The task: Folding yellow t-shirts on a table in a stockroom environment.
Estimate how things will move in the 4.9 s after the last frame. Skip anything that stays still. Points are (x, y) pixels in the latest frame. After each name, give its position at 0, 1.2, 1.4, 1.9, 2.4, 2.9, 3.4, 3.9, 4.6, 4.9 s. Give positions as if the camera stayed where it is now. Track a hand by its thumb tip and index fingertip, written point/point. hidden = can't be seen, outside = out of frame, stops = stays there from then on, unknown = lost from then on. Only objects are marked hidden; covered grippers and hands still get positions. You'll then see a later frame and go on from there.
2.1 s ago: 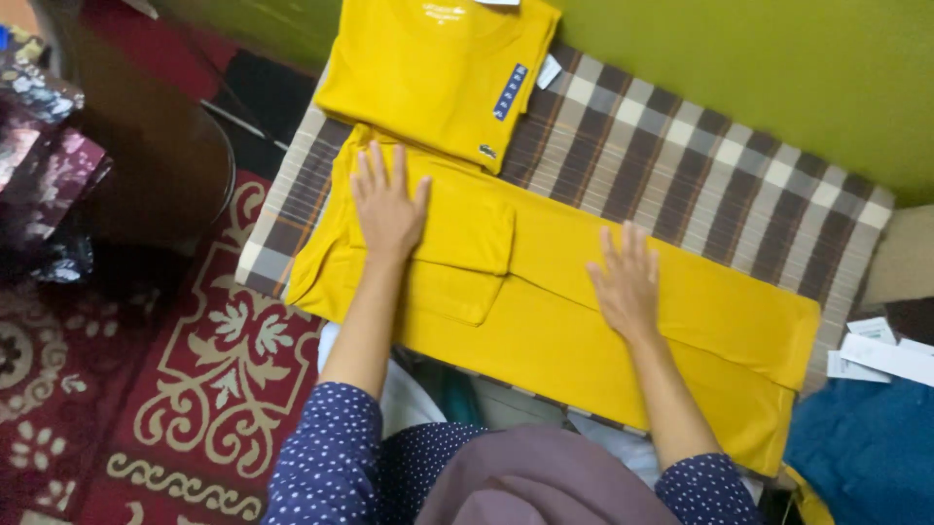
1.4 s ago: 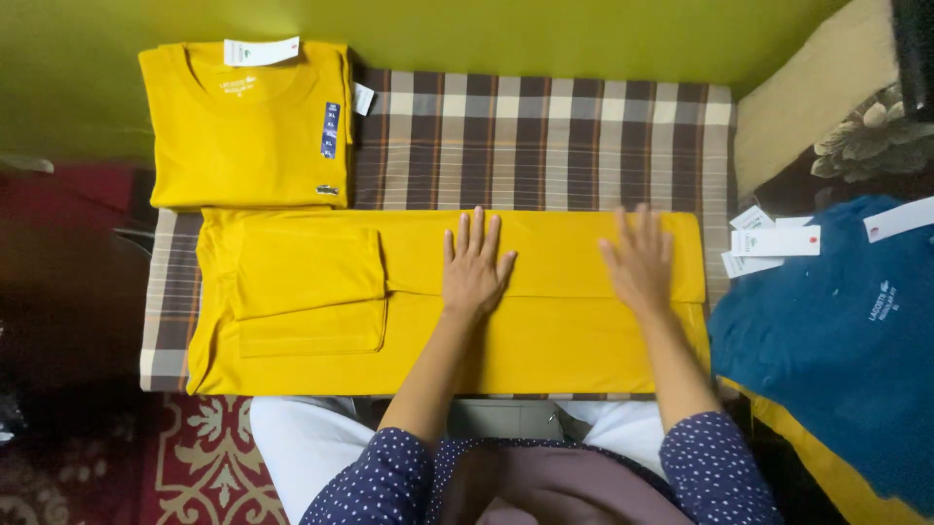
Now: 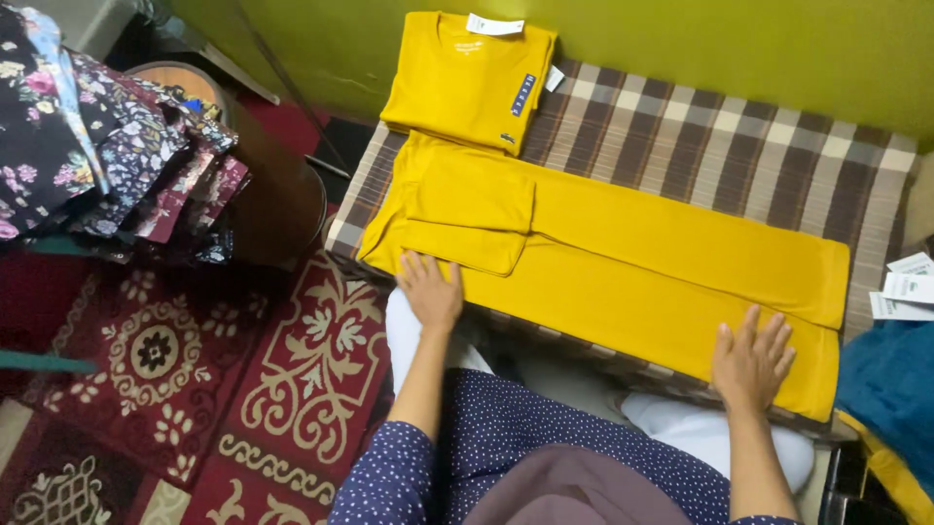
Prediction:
yellow t-shirt: (598, 270) (598, 270) (598, 270) (598, 270) (593, 256) (563, 249) (561, 243) (557, 243) (555, 250) (550, 253)
left hand: (453, 261)/(426, 252) (455, 180)/(429, 160) (525, 199)/(510, 173) (626, 233)/(615, 200) (796, 342)/(796, 299) (709, 258)/(692, 256) (682, 239)/(663, 234) (657, 235)/(645, 227) (673, 240)/(688, 214) (667, 237)/(679, 213)
right hand: (725, 327)/(758, 308) (721, 324)/(750, 304) (720, 320)/(754, 297) (762, 273)/(794, 251) (775, 346)/(824, 344) (685, 339)/(703, 311) (653, 323)/(661, 300) (691, 283)/(712, 262) (665, 256)/(690, 227) (663, 312)/(691, 287)

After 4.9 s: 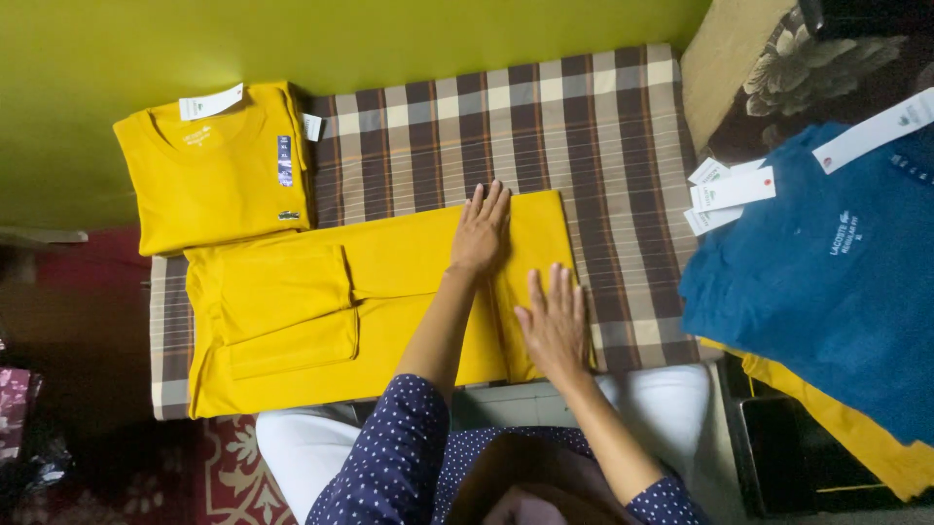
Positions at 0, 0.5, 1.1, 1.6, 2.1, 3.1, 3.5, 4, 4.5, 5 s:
yellow t-shirt: (387, 302) (376, 307) (377, 307) (378, 310) (349, 315) (327, 314) (330, 320) (318, 314) (312, 317) (323, 319)
left hand: (507, 221)/(507, 192) (509, 247)/(492, 214) (540, 324)/(517, 289) (546, 244)/(530, 235) (463, 222)/(460, 221) (456, 248)/(457, 218) (453, 237)/(443, 209) (472, 349)/(414, 311) (468, 350)/(417, 310) (437, 386)/(420, 356)
right hand: (518, 307)/(533, 270) (529, 340)/(540, 300) (476, 239)/(480, 201) (563, 334)/(596, 305) (466, 365)/(458, 354) (431, 317)/(430, 286) (377, 404)/(383, 377) (390, 269)/(380, 235) (416, 253)/(409, 220) (408, 342)/(399, 303)

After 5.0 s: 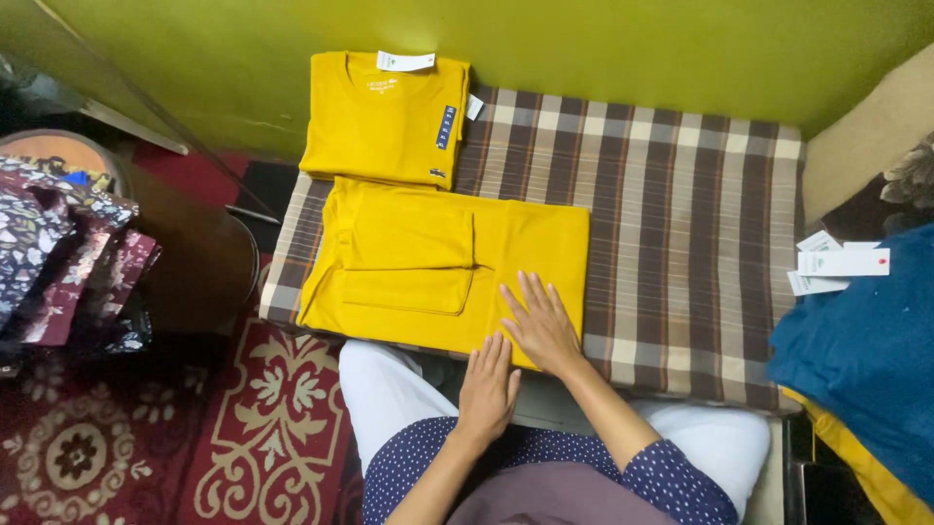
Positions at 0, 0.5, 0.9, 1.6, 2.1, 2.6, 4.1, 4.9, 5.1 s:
yellow t-shirt: (450, 274) (447, 281) (448, 280) (449, 275) (500, 286) (543, 288) (589, 296) (599, 301) (601, 299)
left hand: (519, 371)/(509, 340) (548, 337)/(519, 301) (548, 335)/(519, 299) (569, 375)/(567, 345) (607, 375)/(609, 364) (466, 279)/(436, 257) (630, 374)/(629, 365) (592, 247)/(572, 219) (595, 244)/(575, 218)
right hand: (501, 324)/(502, 286) (505, 281)/(503, 250) (506, 239)/(506, 209) (591, 244)/(604, 232) (612, 238)/(636, 230) (484, 276)/(484, 243) (684, 231)/(641, 234) (601, 257)/(614, 231) (602, 253)/(615, 228)

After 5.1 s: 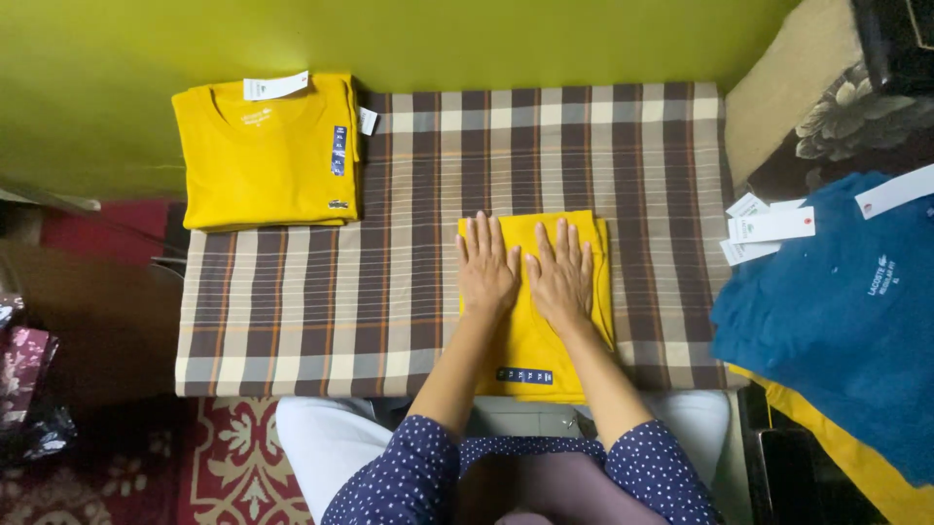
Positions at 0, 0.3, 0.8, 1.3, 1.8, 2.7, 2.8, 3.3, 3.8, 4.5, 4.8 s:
yellow t-shirt: (536, 303) (535, 305) (537, 299) (528, 298) (532, 300) (542, 301) (536, 298) (538, 298) (538, 303) (544, 296) (546, 286)
left hand: (519, 247)/(495, 220) (522, 321)/(509, 283) (514, 350)/(500, 309) (509, 358)/(492, 317) (511, 264)/(504, 232) (461, 279)/(445, 266) (446, 303)/(428, 298) (529, 287)/(524, 256) (510, 291)/(480, 257) (481, 299)/(457, 268) (473, 264)/(462, 274)
right hand: (528, 255)/(538, 224) (528, 256)/(538, 223) (515, 337)/(512, 302) (536, 331)/(544, 292) (501, 252)/(506, 223) (620, 285)/(625, 270) (611, 243)/(619, 221) (545, 306)/(567, 273) (575, 303)/(599, 272) (585, 292)/(609, 265) (596, 289)/(623, 284)

